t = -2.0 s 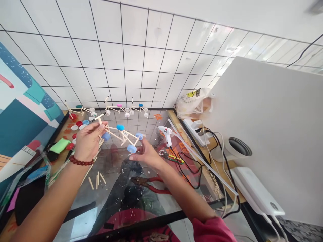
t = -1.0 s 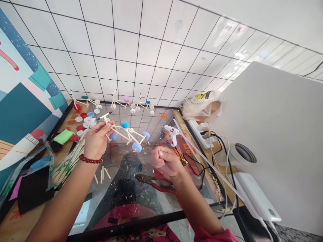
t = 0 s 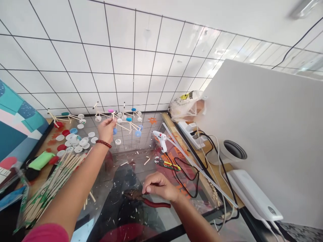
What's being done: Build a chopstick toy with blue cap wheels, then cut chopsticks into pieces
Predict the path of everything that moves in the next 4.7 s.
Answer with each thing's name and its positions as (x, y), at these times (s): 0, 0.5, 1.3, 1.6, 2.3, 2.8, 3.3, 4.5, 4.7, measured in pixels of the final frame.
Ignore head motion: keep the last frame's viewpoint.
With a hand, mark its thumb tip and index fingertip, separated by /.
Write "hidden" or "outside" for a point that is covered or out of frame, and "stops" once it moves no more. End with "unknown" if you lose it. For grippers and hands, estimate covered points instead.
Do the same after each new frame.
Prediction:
chopstick tricycle with blue cap wheels: (125, 126) (149, 116) (157, 113) (158, 113) (136, 120) (106, 160) (111, 170) (112, 183) (112, 183)
blue clay seat: (129, 119) (154, 109) (160, 108) (160, 110) (155, 118) (155, 118) hidden (134, 189) (133, 194)
left hand: (118, 118)/(115, 119) (143, 110)/(142, 110) (153, 110)/(151, 108) (154, 109)/(153, 108) (129, 112)/(126, 111) (89, 156)/(88, 152) (95, 167)/(95, 163) (113, 219)/(116, 205) (118, 208)/(125, 198)
right hand: (146, 189)/(143, 196) (139, 202)/(136, 200) (138, 206)/(140, 203) (136, 204)/(141, 199) (144, 188)/(147, 183) (155, 107)/(154, 105) unknown

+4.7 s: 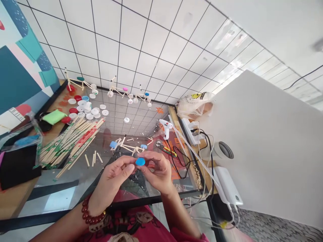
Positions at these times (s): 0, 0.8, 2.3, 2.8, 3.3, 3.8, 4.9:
blue clay seat: (140, 162) (138, 173) (140, 152) (163, 146) (144, 149) (141, 151) (139, 153)
left hand: (134, 165)/(139, 160) (135, 174)/(139, 170) (137, 151)/(135, 157) unknown
right hand: (139, 166)/(144, 158) (142, 175)/(140, 171) (141, 152)/(141, 148) (162, 148)/(163, 144) (145, 151)/(145, 146) (142, 151)/(142, 146) (141, 152)/(140, 147)

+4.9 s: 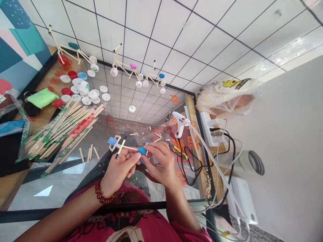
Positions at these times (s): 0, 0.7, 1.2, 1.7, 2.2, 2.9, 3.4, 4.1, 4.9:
left hand: (140, 152)/(140, 153) (138, 151)/(138, 157) (138, 150)/(138, 156) (137, 150)/(138, 156) (136, 151)/(138, 156) (146, 154)/(138, 153) (146, 150)/(141, 153) (146, 149)/(141, 152) (131, 164)/(128, 156)
right hand: (144, 154)/(143, 149) (142, 155)/(141, 150) (142, 154)/(141, 149) (143, 154)/(142, 148) (139, 156)/(139, 152) (140, 157)/(139, 152) (143, 154)/(142, 147) (144, 153)/(144, 145) (139, 153)/(145, 142)

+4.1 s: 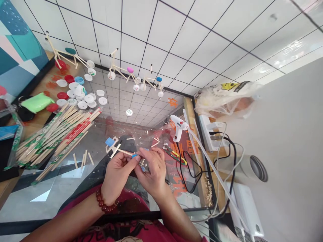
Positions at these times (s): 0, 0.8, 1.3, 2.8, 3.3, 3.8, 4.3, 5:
blue clay seat: (135, 157) (137, 156) (144, 155) (138, 157) stops
left hand: (141, 156)/(136, 158) (125, 171)/(124, 162) (109, 165)/(111, 156) (135, 155)/(132, 162) (141, 156)/(134, 159) (139, 157)/(133, 160) (141, 156)/(133, 159) (138, 155)/(131, 162)

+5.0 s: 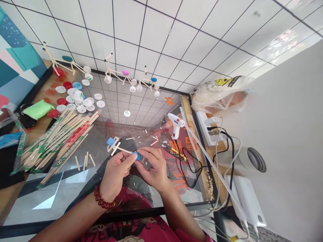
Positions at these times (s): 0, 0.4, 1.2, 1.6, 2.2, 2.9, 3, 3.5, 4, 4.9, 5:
blue clay seat: (137, 155) (135, 155) (135, 156) (135, 155) (155, 164) (156, 160) (156, 164) (153, 162) (138, 176) (137, 154) (136, 154)
left hand: (136, 153)/(131, 161) (130, 152)/(128, 161) (112, 170)/(115, 164) (101, 157)/(101, 141) (109, 158)/(106, 138) (125, 191)/(122, 197) (127, 190)/(125, 196) (129, 187)/(128, 192) (138, 177)/(140, 173) (129, 159)/(133, 156) (129, 159)/(133, 156)
right hand: (137, 160)/(137, 152) (133, 160)/(134, 151) (132, 163)/(137, 148) (130, 161)/(135, 148) (141, 161)/(144, 149) (167, 170)/(167, 162) (162, 169)/(163, 157) (155, 166)/(154, 160) (142, 181)/(140, 179) (138, 159)/(139, 154) (138, 159)/(139, 154)

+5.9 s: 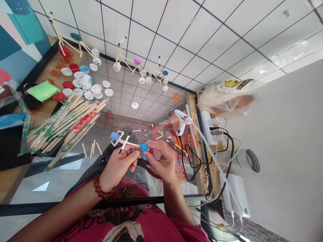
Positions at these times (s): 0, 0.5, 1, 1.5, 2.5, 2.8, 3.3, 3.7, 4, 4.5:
left hand: (140, 151)/(141, 150) (147, 152)/(141, 151) (146, 149)/(142, 151) (148, 151)/(142, 150) (151, 149)/(142, 149) stops

